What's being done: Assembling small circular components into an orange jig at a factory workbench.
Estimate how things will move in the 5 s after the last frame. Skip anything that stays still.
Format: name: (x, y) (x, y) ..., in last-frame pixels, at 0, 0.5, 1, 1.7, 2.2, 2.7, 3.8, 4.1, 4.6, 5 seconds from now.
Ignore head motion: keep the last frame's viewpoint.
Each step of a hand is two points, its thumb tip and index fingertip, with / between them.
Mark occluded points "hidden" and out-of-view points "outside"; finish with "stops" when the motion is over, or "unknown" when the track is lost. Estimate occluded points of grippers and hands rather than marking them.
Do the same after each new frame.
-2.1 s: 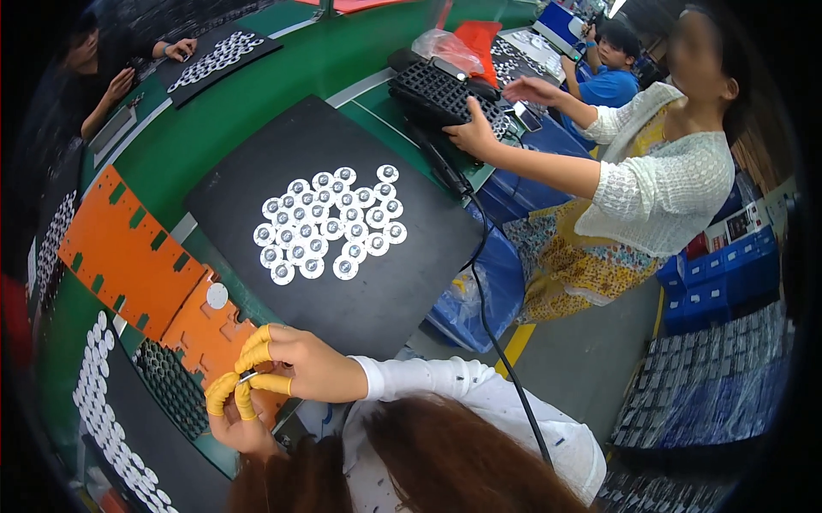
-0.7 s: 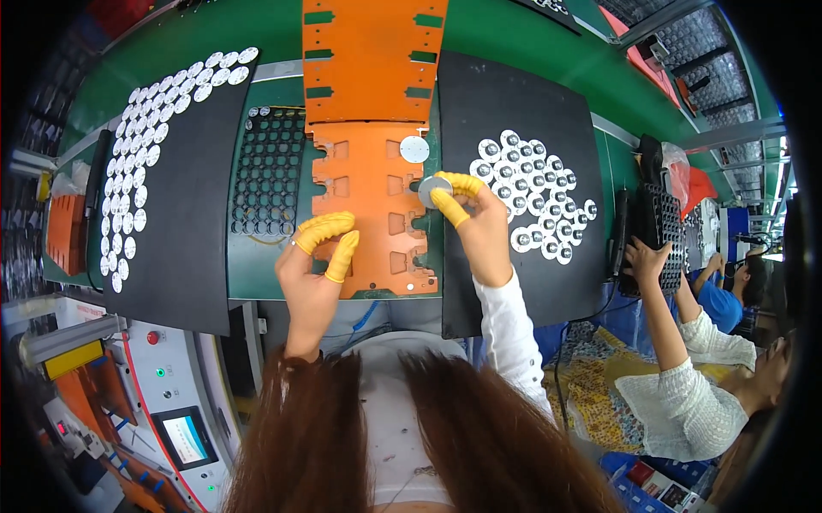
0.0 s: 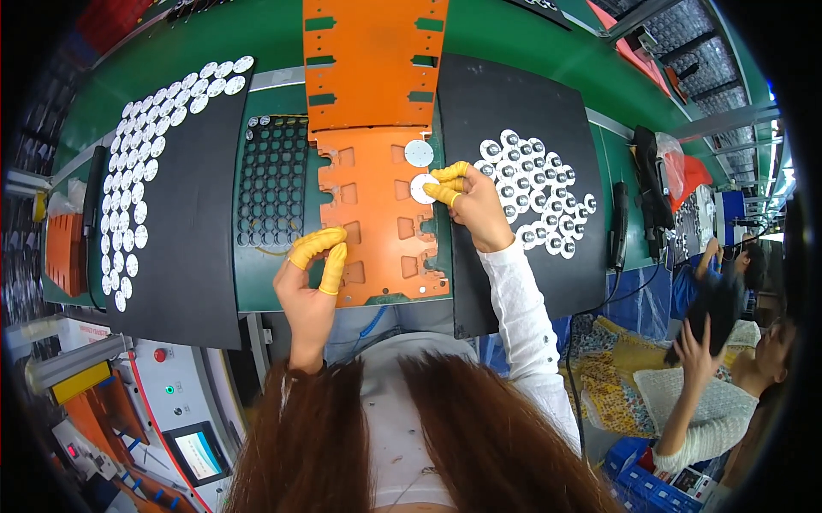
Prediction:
left hand: (342, 250)/(336, 235) (341, 248)/(335, 230) (236, 255)/(234, 231) (177, 340)/(162, 323) (206, 351)/(194, 334) (160, 291)/(152, 283) (140, 257)/(130, 253) (140, 255)/(132, 252) (142, 244)/(133, 243) (140, 244)/(132, 244)
right hand: (429, 185)/(437, 176) (427, 186)/(449, 169) (441, 176)/(467, 162) (275, 138)/(269, 131) (270, 111)/(258, 113) (262, 129)/(261, 129) (259, 122)/(237, 123) (240, 157)/(208, 165) (238, 201)/(204, 213) (243, 211)/(209, 222)

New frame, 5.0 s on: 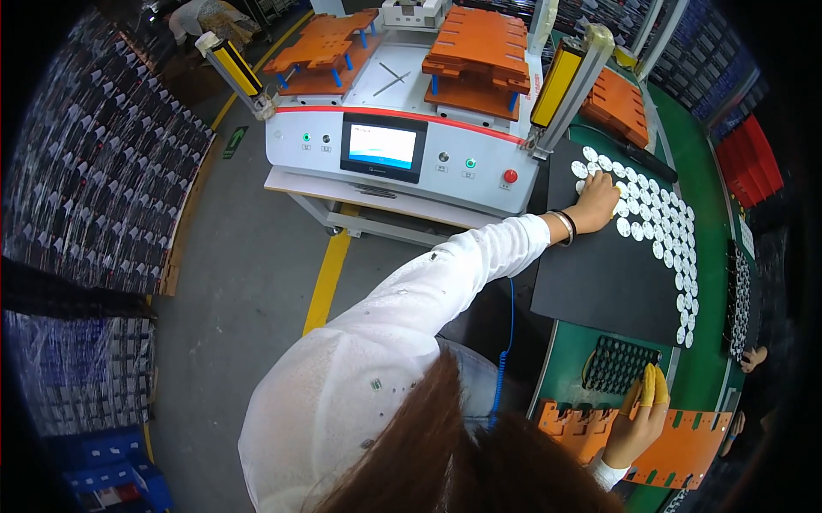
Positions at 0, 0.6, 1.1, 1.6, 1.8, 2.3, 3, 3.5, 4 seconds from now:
white round disc: hidden (634, 259) (606, 336) (611, 398) (616, 404) (609, 407) (604, 400) (589, 414) hidden
left hand: (611, 208)/(613, 199) (636, 266)/(651, 253) (608, 332)/(622, 326) (598, 396)/(618, 385) (593, 413)/(623, 391) (580, 418)/(619, 396) (589, 405)/(615, 388) (597, 402)/(595, 409) (595, 408)/(586, 418)
right hand: (644, 383)/(655, 367) (640, 410)/(656, 394) (597, 395)/(620, 382) (588, 417)/(614, 413) (585, 417)/(612, 414) (585, 417)/(610, 414) (578, 408)/(603, 406) (578, 413)/(604, 409) (575, 417)/(598, 414)

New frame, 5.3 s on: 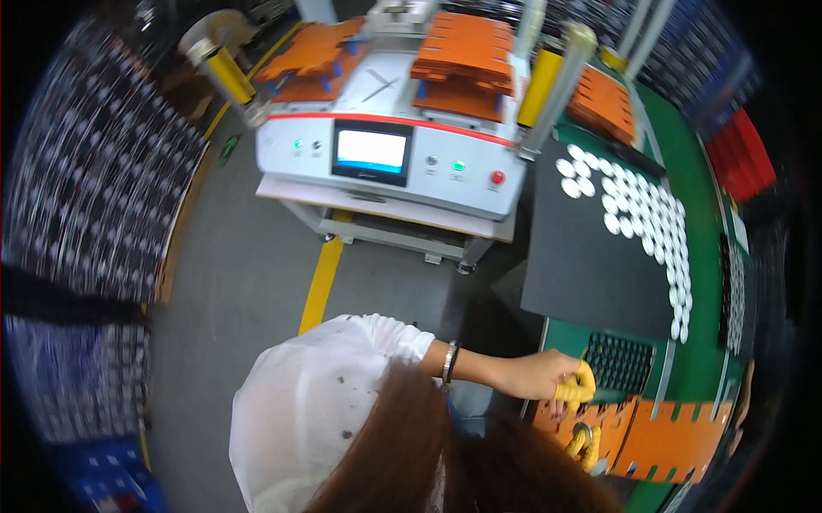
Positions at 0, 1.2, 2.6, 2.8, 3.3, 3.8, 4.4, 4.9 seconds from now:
white round disc: hidden (647, 258) (607, 215) (603, 210) (624, 257) (580, 270) (659, 420) (632, 470)
small black cylindrical component: hidden hidden hidden hidden hidden hidden (628, 434) (601, 469)
left hand: (584, 398)/(587, 394) (578, 387)/(586, 384) (595, 214)/(601, 198) (594, 210)/(601, 194) (611, 252)/(620, 243) (575, 273)/(587, 262) (627, 409)/(647, 398) (593, 464)/(623, 453)
right hand: (577, 427)/(595, 420) (560, 464)/(560, 475) (579, 485)/(583, 493) (614, 438)/(625, 441) (648, 350)/(657, 346) (658, 350)/(662, 350) (614, 441)/(638, 438) (586, 470)/(608, 473)

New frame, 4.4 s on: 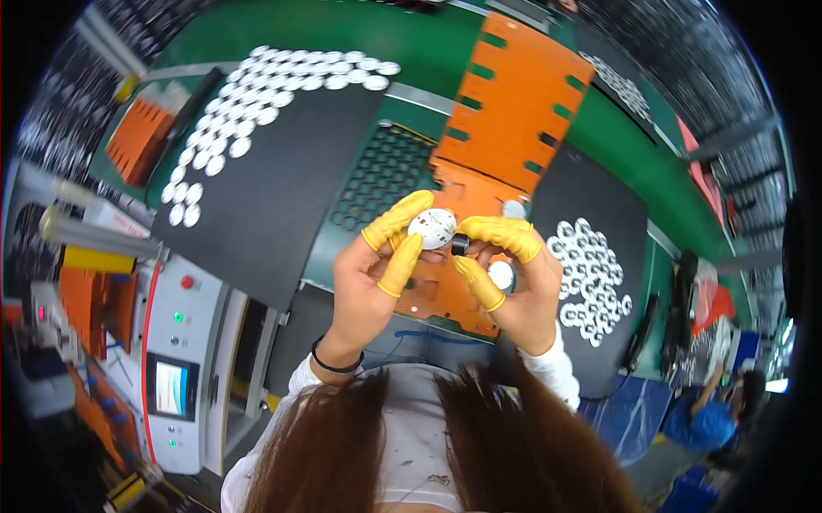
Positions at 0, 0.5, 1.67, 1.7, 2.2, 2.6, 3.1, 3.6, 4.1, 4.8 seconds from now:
white round disc: (433, 228) (506, 277) (517, 279) (517, 279) (530, 307) (497, 309) (494, 309) stops
small black cylindrical component: (460, 244) (502, 281) (508, 278) (507, 277) hidden hidden hidden hidden hidden hidden
left hand: (419, 242)/(421, 198) (485, 300)/(493, 245) (497, 299)/(505, 252) (496, 297)/(504, 252) (450, 269)/(451, 242) (390, 251)/(386, 224) (346, 237)/(339, 208) (322, 218)/(317, 187) (266, 143)/(251, 127) (245, 147)/(236, 132)
right hand: (464, 265)/(473, 231) (497, 296)/(516, 269) (507, 299)/(523, 272) (506, 300)/(523, 272) (524, 307)/(535, 293) (495, 308)/(506, 305) (492, 307)/(503, 304) (503, 302)/(522, 294) (416, 151)/(416, 128) (385, 123)/(374, 118)

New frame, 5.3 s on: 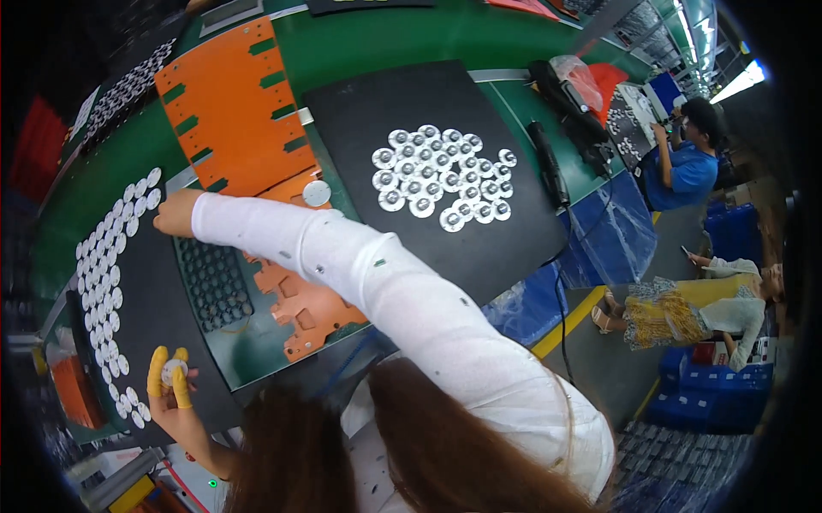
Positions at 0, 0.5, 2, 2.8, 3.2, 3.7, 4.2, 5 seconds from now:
white round disc: (175, 373) hidden (299, 317) (298, 309) (308, 285) (228, 237) (235, 237) (237, 235)
left hand: (173, 372)/(155, 351) (218, 346)/(201, 314) (329, 333)/(288, 288) (311, 316)/(289, 286) (307, 290)/(305, 276) (223, 237)/(223, 248) (234, 235)/(232, 248) (233, 281)/(184, 283)
right hand: (171, 227)/(170, 225) (232, 352)/(205, 330) (328, 310)/(312, 284) (325, 314)/(307, 289) (327, 291)/(309, 265) (370, 256)/(355, 236) (363, 267)/(347, 252) (331, 275)/(314, 259)

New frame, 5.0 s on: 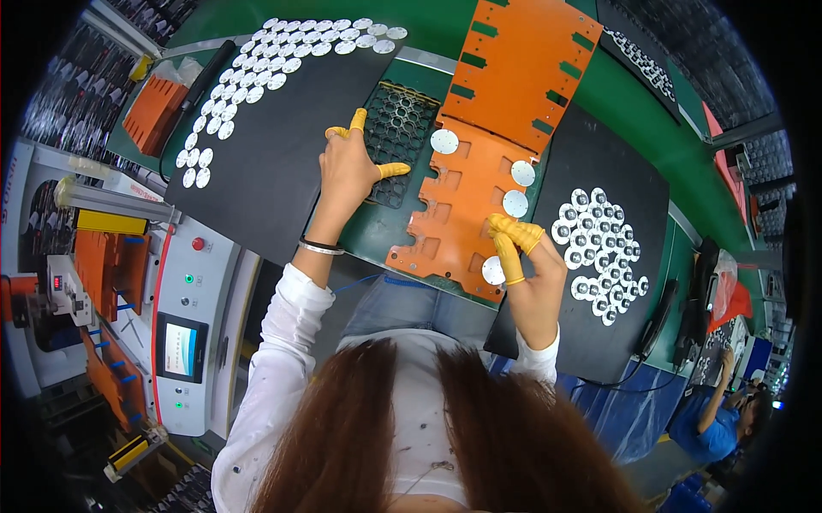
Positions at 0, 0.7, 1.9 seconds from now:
black perforated plastic tray: (392, 144) (258, 164) (379, 226)
yellow rubber band: (370, 187) (370, 187) (398, 148)
left hand: (399, 166)/(357, 126) (264, 178)/(241, 165) (373, 252)/(351, 196)
right hand: (500, 244)/(501, 220) (384, 175)/(384, 158) (411, 168)/(415, 139)

